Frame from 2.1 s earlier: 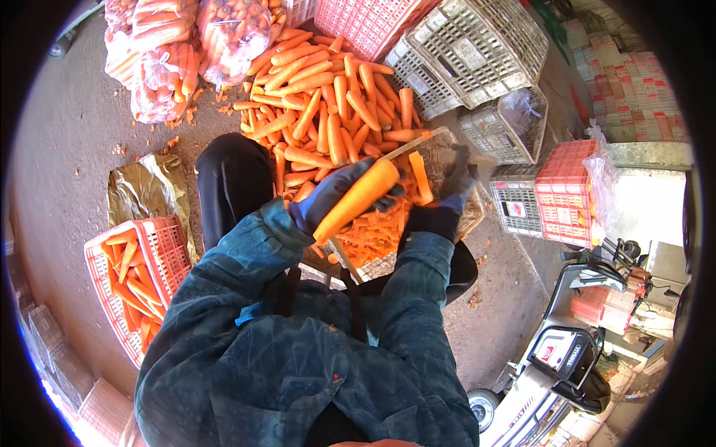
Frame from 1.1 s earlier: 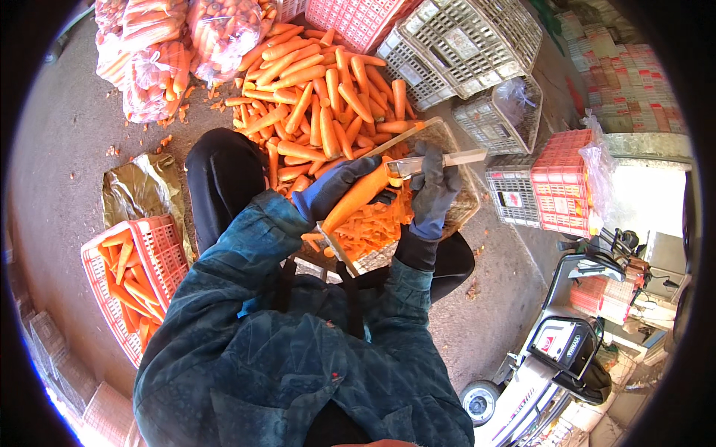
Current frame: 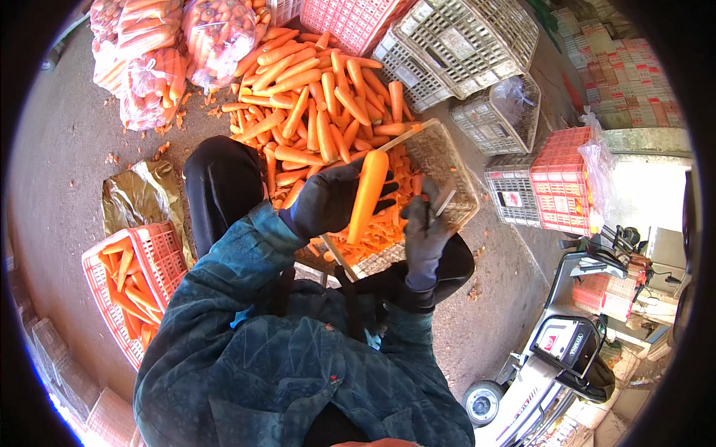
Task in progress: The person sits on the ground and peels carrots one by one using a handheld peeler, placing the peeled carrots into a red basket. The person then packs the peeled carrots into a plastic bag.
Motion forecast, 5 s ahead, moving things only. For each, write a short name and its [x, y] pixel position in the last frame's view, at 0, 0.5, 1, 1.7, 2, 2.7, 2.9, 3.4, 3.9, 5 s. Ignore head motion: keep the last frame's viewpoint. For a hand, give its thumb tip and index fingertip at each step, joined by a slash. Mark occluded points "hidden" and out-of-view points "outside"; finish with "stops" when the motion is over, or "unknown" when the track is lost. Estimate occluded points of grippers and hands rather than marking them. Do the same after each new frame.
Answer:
metal peeler knife: [439, 208] [423, 227] [377, 231] [392, 199] [376, 218] [387, 198] [380, 191] [435, 213] [415, 204] [352, 225]
large carrot: [367, 194] [359, 206] [359, 201] [364, 212] [361, 203] [366, 206] [352, 158] hidden hidden [337, 216]
left hand: [354, 163]/[383, 161] [354, 159]/[394, 169] [358, 166]/[382, 165] [362, 177]/[380, 174] [355, 171]/[381, 166] [364, 179]/[381, 172] [374, 187]/[391, 176] [259, 149]/[254, 138] [244, 151]/[232, 138] [323, 183]/[349, 171]
right hand: [413, 201]/[426, 181] [420, 241]/[430, 223] [384, 228]/[404, 195] [400, 200]/[420, 169] [388, 214]/[411, 182] [374, 197]/[390, 169] [380, 204]/[388, 184] [420, 211]/[414, 207] [399, 204]/[399, 202] [361, 225]/[379, 185]

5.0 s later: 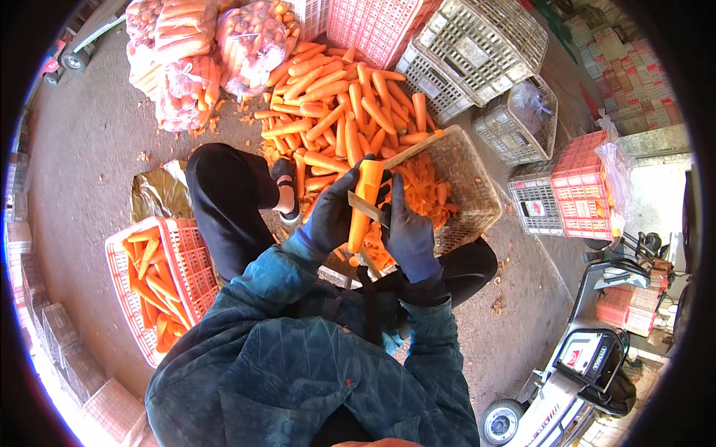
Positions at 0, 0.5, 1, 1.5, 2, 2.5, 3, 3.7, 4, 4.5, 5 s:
metal peeler knife: [377, 215] [379, 214] [389, 217] [384, 238] [383, 231] [390, 230] [378, 240] [410, 222] [419, 229] [446, 216] [459, 214]
large carrot: [364, 203] [372, 218] [377, 219] [374, 223] [376, 224] [382, 240] [377, 231] [382, 235] [387, 234] [383, 241] [128, 265]
left hand: [351, 170]/[375, 162] [359, 181]/[383, 173] [371, 189]/[387, 172] [370, 191]/[388, 178] [371, 190]/[389, 179] [378, 208]/[397, 194] [370, 196]/[391, 184] [377, 207]/[401, 195] [386, 212]/[401, 192] [395, 237]/[403, 204] [113, 255]/[119, 246]
right hand: [386, 216]/[404, 174] [392, 211]/[415, 176] [389, 216]/[408, 180] [388, 240]/[412, 200] [404, 226]/[424, 194] [399, 235]/[429, 198] [389, 240]/[419, 205] [393, 236]/[393, 209] [415, 236]/[442, 200] [449, 214]/[473, 187] [446, 211]/[450, 201]

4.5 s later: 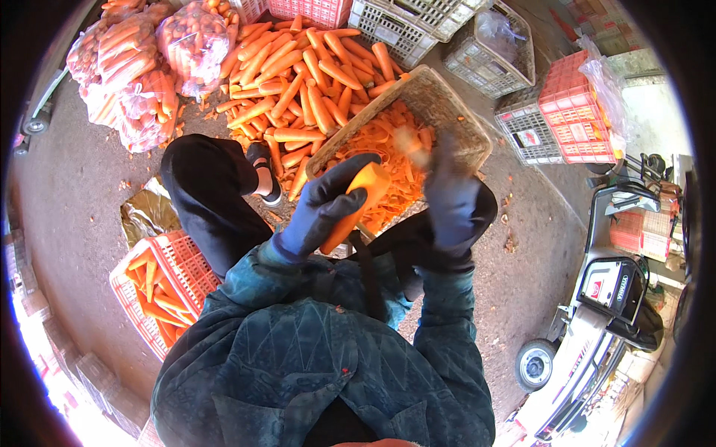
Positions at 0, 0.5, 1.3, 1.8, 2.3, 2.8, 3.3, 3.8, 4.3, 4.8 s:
metal peeler knife: [427, 162] [445, 157] [431, 158] [427, 156] [407, 194] [397, 199] [376, 196] [388, 177] [401, 157] [388, 189]
large carrot: [355, 205] [133, 292] hidden hidden hidden hidden hidden hidden hidden hidden
long carrot: [253, 112] [253, 112] [265, 107] [249, 70] [383, 177] [371, 181] [358, 189] [351, 204] [361, 197] [352, 183]
left hand: [363, 198]/[370, 159] [117, 287]/[120, 277] [270, 120]/[260, 112] [241, 49]/[262, 55] [392, 202]/[401, 176] [377, 204]/[386, 180] [365, 213]/[368, 192] [365, 222]/[368, 186] [363, 195]/[360, 151] [359, 195]/[357, 167]
right hand: [430, 160]/[450, 125] [430, 156]/[432, 146] [414, 155]/[415, 150] [410, 152]/[408, 147] [410, 197]/[420, 164] [403, 207]/[410, 173] [381, 202]/[377, 167] [412, 186]/[413, 173] [381, 159]/[372, 153] [387, 187]/[398, 156]

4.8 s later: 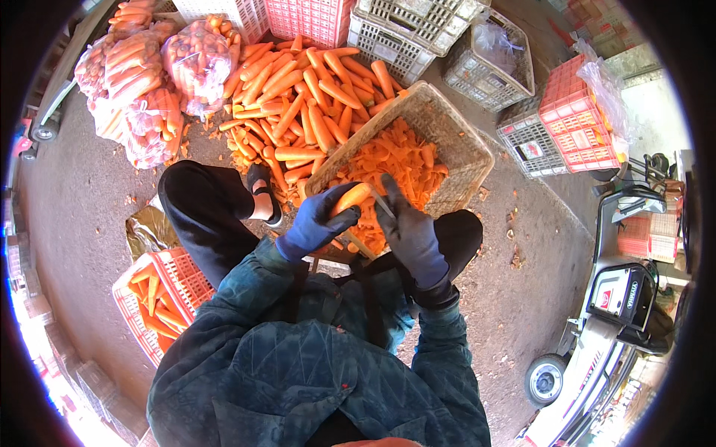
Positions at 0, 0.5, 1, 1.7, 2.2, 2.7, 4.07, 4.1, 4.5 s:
metal peeler knife: [385, 207] [378, 216] [407, 219] [443, 223] [390, 214] [448, 161] [423, 135] [430, 138] [378, 209]
long carrot: [348, 201] [352, 211] [394, 214] [339, 185] [355, 199] [345, 224] [353, 219] [350, 220] [346, 196]
left hand: [355, 213]/[354, 185] [355, 230]/[354, 200] [410, 272]/[428, 260] [324, 161]/[347, 156] [342, 175]/[367, 177] [333, 194]/[368, 194] [343, 180]/[370, 183] [344, 183]/[373, 187] [336, 163]/[362, 167]
right hand: [383, 205]/[394, 173] [380, 219]/[372, 189] [401, 205]/[387, 196] [430, 219]/[438, 218] [367, 216]/[366, 213] [431, 156]/[432, 161] [408, 138]/[407, 140] [418, 133]/[418, 136] [356, 208]/[349, 207]

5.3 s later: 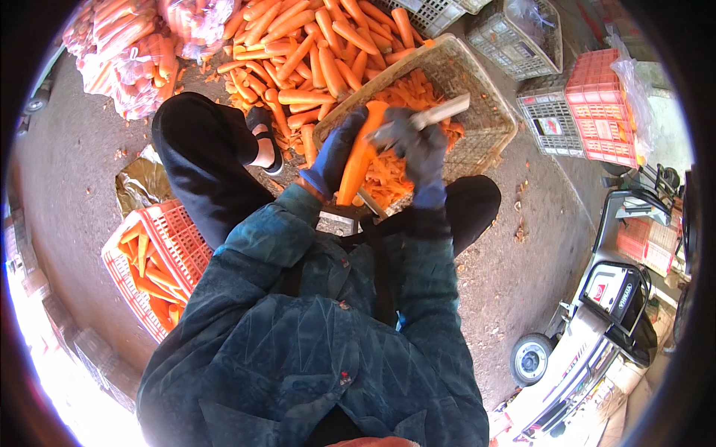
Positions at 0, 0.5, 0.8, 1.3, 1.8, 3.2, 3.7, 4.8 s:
metal peeler knife: [420, 121] [403, 187] [444, 100] [393, 172] [474, 114] [461, 121] [450, 88] hidden
long carrot: [360, 153] [368, 144] [370, 169] [355, 145] [342, 151] [323, 156] [330, 169] hidden
left hand: [354, 111]/[375, 111] [356, 106]/[384, 109] [369, 125]/[393, 133] [349, 104]/[374, 108] [337, 108]/[371, 109] [328, 104]/[379, 105] [337, 111]/[383, 132] [193, 314]/[189, 315]
right hand: [400, 119]/[392, 116] [392, 176]/[382, 170] [427, 98]/[422, 96] [378, 171]/[365, 170] [464, 101]/[458, 105] [449, 109]/[447, 115] [434, 82]/[428, 73] [460, 138]/[452, 117]

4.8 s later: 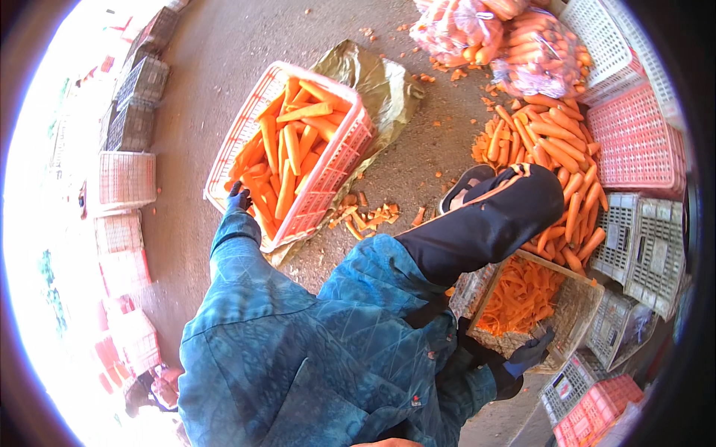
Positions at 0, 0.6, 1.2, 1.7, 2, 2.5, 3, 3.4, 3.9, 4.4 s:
metal peeler knife: hidden hidden [535, 321] [540, 321] [551, 320] [549, 339] [528, 334] [521, 336] [516, 303] [515, 310]
thick carrot: hidden hidden [557, 209] [555, 216] [573, 248] [528, 331] [569, 349] [551, 350] [547, 336] [556, 353]
left hand: [247, 186]/[241, 181] [238, 163]/[232, 161] [532, 213]/[543, 218] [529, 223]/[529, 205] [554, 233]/[546, 228] [526, 326]/[518, 311] [528, 331]/[546, 311] [518, 336]/[525, 323] [505, 317]/[530, 297] [503, 338]/[539, 312]
right hand: [541, 339]/[552, 325] [538, 333]/[540, 326] [540, 313]/[533, 309] [546, 314]/[534, 311] [554, 318]/[553, 303] [549, 326]/[555, 314] [521, 345]/[551, 326] [518, 343]/[545, 326] [509, 322]/[527, 306] [518, 333]/[522, 330]

